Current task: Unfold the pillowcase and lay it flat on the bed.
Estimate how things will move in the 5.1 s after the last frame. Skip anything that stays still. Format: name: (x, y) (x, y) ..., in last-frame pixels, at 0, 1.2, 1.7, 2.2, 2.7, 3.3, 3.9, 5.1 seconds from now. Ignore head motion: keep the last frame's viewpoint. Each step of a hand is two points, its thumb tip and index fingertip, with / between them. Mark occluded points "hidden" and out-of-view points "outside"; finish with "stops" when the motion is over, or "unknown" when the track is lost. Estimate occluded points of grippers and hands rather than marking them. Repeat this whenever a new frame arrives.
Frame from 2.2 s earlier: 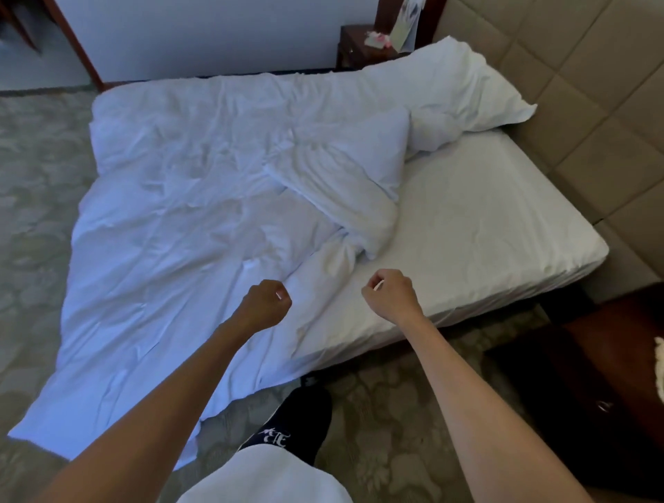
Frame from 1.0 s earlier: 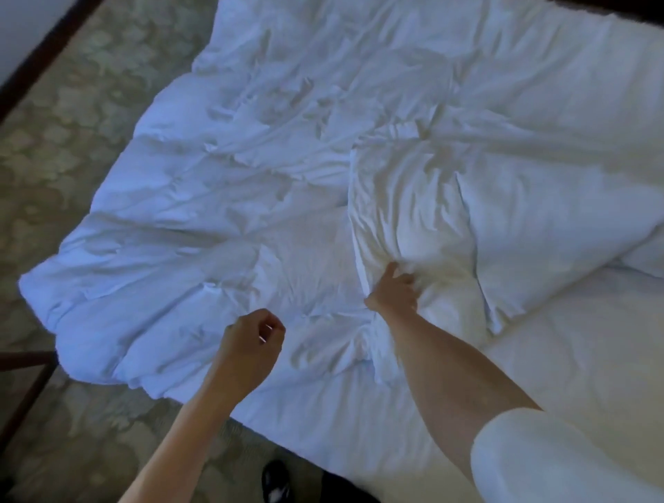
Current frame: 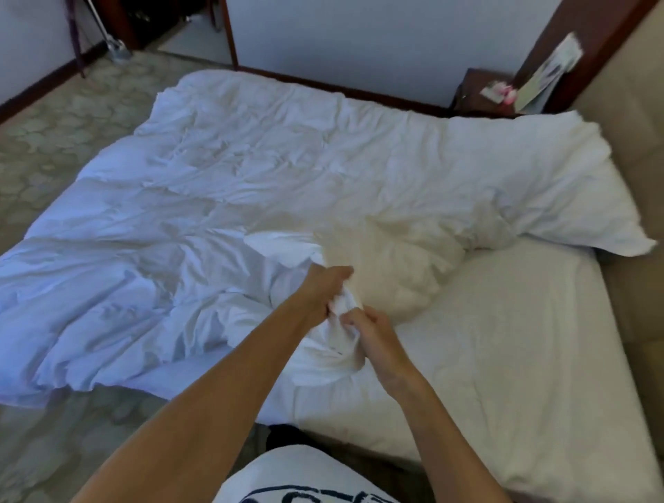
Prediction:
white duvet: (301, 197) outside outside outside outside (600, 467) (561, 283) (467, 221)
left hand: (354, 274)/(350, 276) outside outside outside outside outside (574, 344)/(576, 343) (493, 298)/(485, 294)
right hand: (341, 316)/(337, 329) outside outside outside outside outside outside (599, 336)/(589, 330)

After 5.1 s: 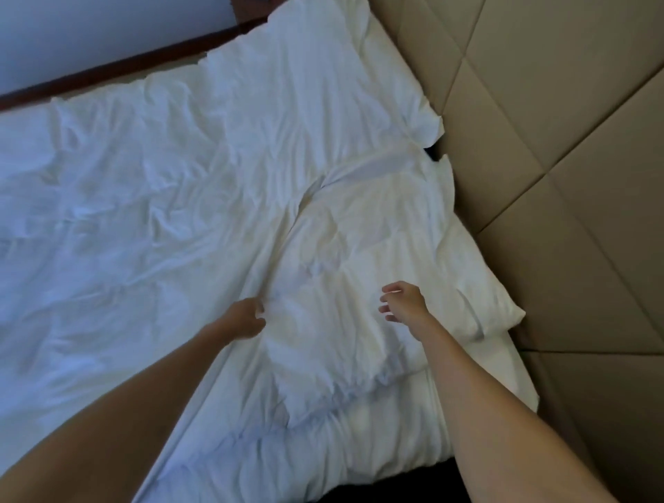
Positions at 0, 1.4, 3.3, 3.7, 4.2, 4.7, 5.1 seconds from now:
white duvet: (207, 228) outside outside outside outside outside outside
left hand: (259, 322)/(259, 313) outside outside outside outside outside outside
right hand: (392, 298)/(383, 293) outside/(24, 477) outside outside outside outside outside

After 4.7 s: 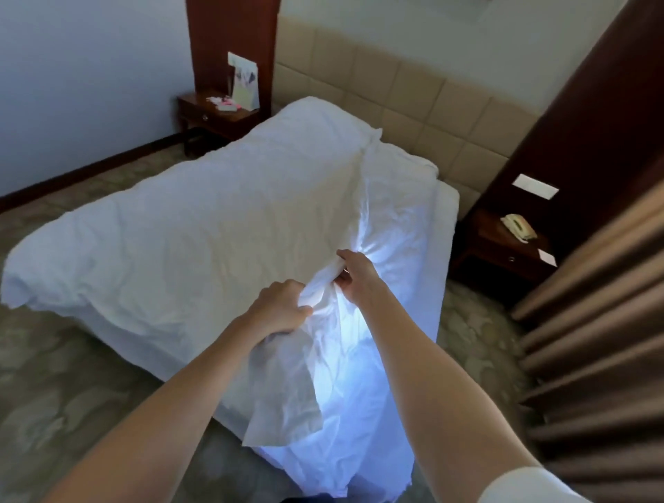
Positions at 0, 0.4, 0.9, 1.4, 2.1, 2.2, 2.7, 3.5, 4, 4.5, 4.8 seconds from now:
white duvet: (280, 239) (232, 222) (277, 236) stops
left hand: (309, 306)/(299, 306) (247, 291)/(243, 292) (142, 271)/(147, 273) (20, 249)/(18, 259) outside outside (49, 110)/(47, 116) (178, 77)/(177, 81) (237, 76)/(235, 78) (292, 87)/(290, 89) (323, 103)/(321, 103)
right hand: (334, 255)/(338, 253) (280, 246)/(285, 245) (195, 261)/(192, 261) (100, 258)/(99, 259) (14, 156)/(12, 145) (24, 147)/(21, 135) (97, 130)/(96, 120) (197, 95)/(192, 92) (250, 86)/(247, 84) (290, 100)/(288, 94) (324, 117)/(322, 115)

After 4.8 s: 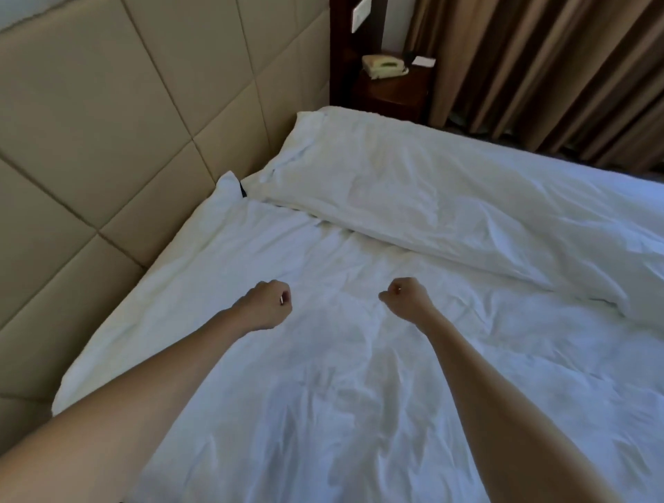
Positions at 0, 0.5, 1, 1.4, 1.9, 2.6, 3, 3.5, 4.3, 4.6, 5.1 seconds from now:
white duvet: (415, 290) (415, 290) (380, 230) (367, 261) (341, 302) (365, 354) outside outside outside (488, 400) (424, 219)
left hand: (286, 302)/(285, 311) (316, 217)/(331, 196) (296, 208)/(306, 203) (248, 272)/(259, 262) (169, 340)/(155, 345) (185, 454)/(188, 394) (273, 375)/(276, 388) outside (307, 230)/(281, 221) (181, 192)/(193, 179) (195, 64)/(218, 48)
right hand: (386, 296)/(392, 300) (375, 240)/(385, 223) (386, 228)/(396, 234) (350, 298)/(371, 305) (212, 386)/(221, 387) (206, 365)/(225, 360) outside/(255, 424) (518, 439)/(485, 441) (550, 454)/(543, 436) (557, 257)/(536, 254) (488, 88)/(479, 76)

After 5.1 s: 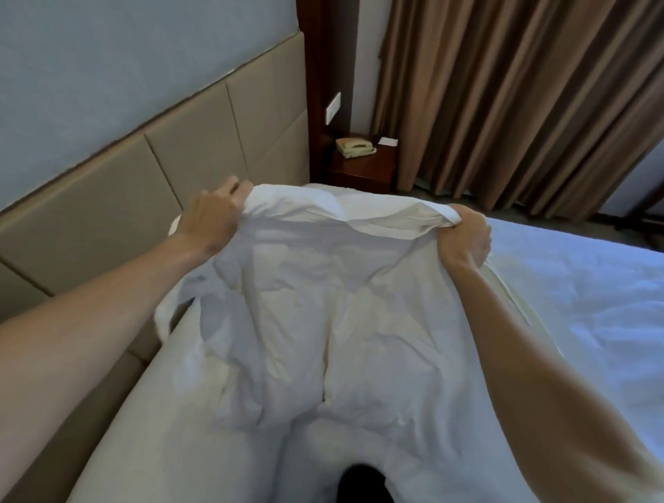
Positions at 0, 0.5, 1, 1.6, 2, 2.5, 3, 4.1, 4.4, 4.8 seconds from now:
white duvet: (415, 322) (406, 252) (413, 280) (516, 354) (516, 354) (516, 354) (516, 354) outside outside outside
left hand: (221, 208)/(241, 194) (291, 165)/(298, 159) (324, 213)/(319, 192) (327, 327)/(320, 332) outside outside outside outside outside outside
right hand: (451, 218)/(443, 207) (431, 202)/(425, 197) (412, 213)/(415, 204) (458, 308)/(455, 315) outside outside outside outside outside outside

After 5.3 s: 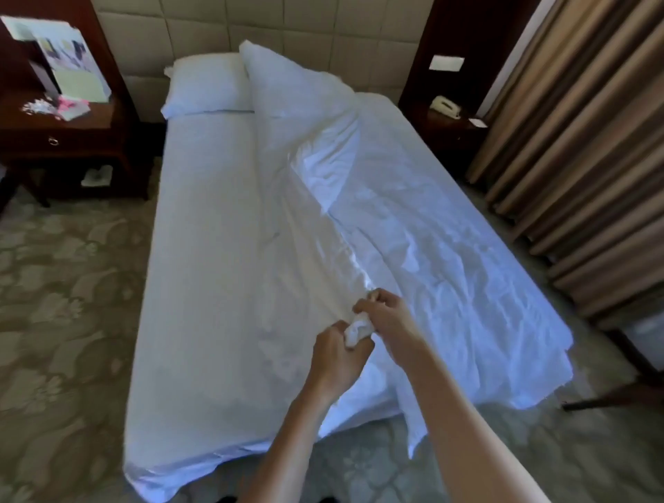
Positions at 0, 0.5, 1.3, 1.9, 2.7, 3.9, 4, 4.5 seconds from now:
white duvet: (363, 239) (471, 230) (529, 201) outside (358, 248) stops
left hand: (366, 337)/(361, 346) (547, 351)/(557, 354) (555, 254)/(558, 250) outside outside (548, 197)/(549, 198) (538, 187)/(539, 189) (479, 121)/(480, 123)
right hand: (351, 311)/(368, 305) (501, 309)/(496, 324) (530, 233)/(525, 242) (645, 217)/(633, 208) (636, 307)/(637, 309) (553, 161)/(564, 150) (542, 156)/(553, 145) (485, 102)/(494, 91)

